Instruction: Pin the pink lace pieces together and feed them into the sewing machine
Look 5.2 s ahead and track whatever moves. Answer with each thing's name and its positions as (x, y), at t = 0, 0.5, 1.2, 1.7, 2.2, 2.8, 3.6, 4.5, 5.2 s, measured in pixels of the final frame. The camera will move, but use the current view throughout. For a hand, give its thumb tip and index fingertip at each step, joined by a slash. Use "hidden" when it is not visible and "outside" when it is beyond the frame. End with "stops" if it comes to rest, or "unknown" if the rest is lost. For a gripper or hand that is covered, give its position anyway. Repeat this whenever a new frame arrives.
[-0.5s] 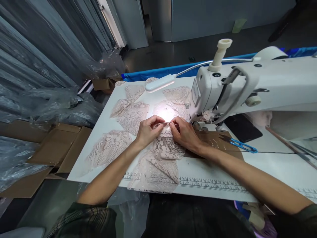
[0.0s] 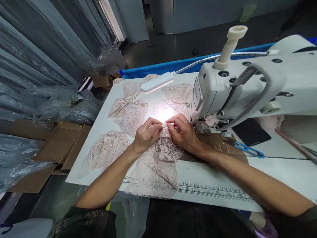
pink lace piece: (169, 145) (169, 146) (168, 146) (169, 146) (169, 145) (168, 148) (167, 148) (184, 166) (186, 164)
left hand: (162, 128)/(163, 129) (162, 129)/(163, 130) (162, 129)/(164, 130) (164, 130)/(165, 132) (164, 129)/(162, 127) (167, 129)/(160, 121) (168, 134)/(166, 125) (196, 166)/(188, 150) (194, 161)/(187, 151)
right hand: (169, 126)/(166, 125) (169, 126)/(169, 129) (166, 127)/(167, 129) (168, 126)/(169, 130) (172, 121)/(170, 125) (169, 131)/(164, 125) (172, 133)/(170, 134) (231, 159)/(228, 159) (193, 159)/(195, 158)

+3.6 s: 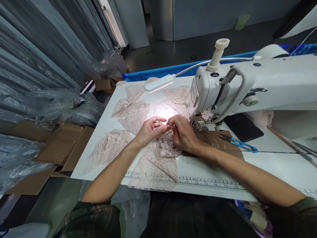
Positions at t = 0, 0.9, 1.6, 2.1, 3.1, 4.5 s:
pink lace piece: (167, 143) (183, 156) (185, 156) (186, 155) (181, 159) (187, 163)
left hand: (169, 130)/(167, 122) (194, 154)/(187, 143) (193, 152)/(187, 145) (187, 148)/(181, 145) (180, 164)/(183, 169) (181, 158)/(180, 161)
right hand: (172, 129)/(170, 130) (226, 151)/(224, 151) (192, 152)/(194, 151) (194, 148)/(196, 151) (188, 158)/(188, 162) (195, 153)/(193, 154)

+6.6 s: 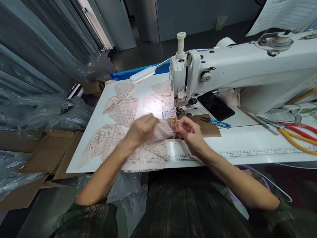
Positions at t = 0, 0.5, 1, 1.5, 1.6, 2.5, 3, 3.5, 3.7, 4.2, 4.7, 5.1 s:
pink lace piece: (160, 132) (168, 138) (170, 135) (169, 137) (169, 137) (169, 142) (169, 142) (155, 130) (165, 133) (170, 138) (172, 139) (173, 140)
left hand: (156, 122)/(157, 126) (176, 131)/(174, 131) (175, 127)/(171, 129) (174, 130)/(171, 125) (174, 130)/(171, 125) (175, 134)/(173, 130) (176, 135)/(173, 130) (161, 119)/(155, 117) (173, 125)/(166, 118) (177, 130)/(172, 122) (177, 133)/(173, 124) (178, 134)/(175, 124)
right hand: (177, 129)/(183, 133) (175, 135)/(172, 127) (176, 124)/(178, 130) (179, 126)/(178, 126) (179, 129)/(177, 127) (179, 127)/(179, 130) (174, 129)/(178, 133) (173, 165)/(179, 161) (181, 141)/(186, 132) (176, 130)/(175, 127) (179, 123)/(178, 126) (177, 125)/(181, 129)

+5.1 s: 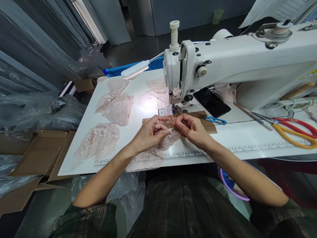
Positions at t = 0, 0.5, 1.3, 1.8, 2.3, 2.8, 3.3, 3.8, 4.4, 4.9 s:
pink lace piece: (168, 139) (166, 139) (168, 138) (170, 132) (141, 134) (160, 122) stops
left hand: (173, 132)/(170, 122) (172, 130)/(167, 118) (165, 135)/(163, 121) (165, 132)/(165, 122) (153, 114)/(148, 118) (164, 128)/(164, 126) (163, 134)/(165, 133) (165, 132)/(164, 134) (166, 138)/(166, 130) (167, 131)/(167, 127)
right hand: (172, 123)/(176, 127) (178, 131)/(176, 126) (174, 125)/(173, 126) (178, 123)/(179, 129) (152, 133)/(160, 139) (178, 120)/(174, 119) (179, 118)/(171, 116) (178, 118)/(171, 115) (179, 119)/(171, 116) (179, 121)/(170, 119)

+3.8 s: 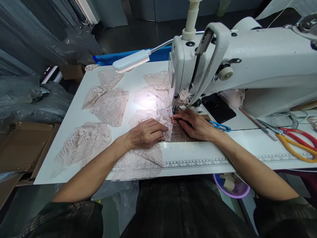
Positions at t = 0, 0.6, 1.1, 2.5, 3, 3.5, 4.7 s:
left hand: (164, 138)/(163, 139) (165, 145)/(165, 135) (166, 137)/(167, 132) (171, 134)/(168, 121) (173, 129)/(172, 118) (173, 128)/(172, 118) (173, 131)/(171, 119)
right hand: (180, 123)/(172, 118) (181, 123)/(172, 119) (180, 126)/(170, 123) (178, 130)/(169, 128) (181, 129)/(172, 126) stops

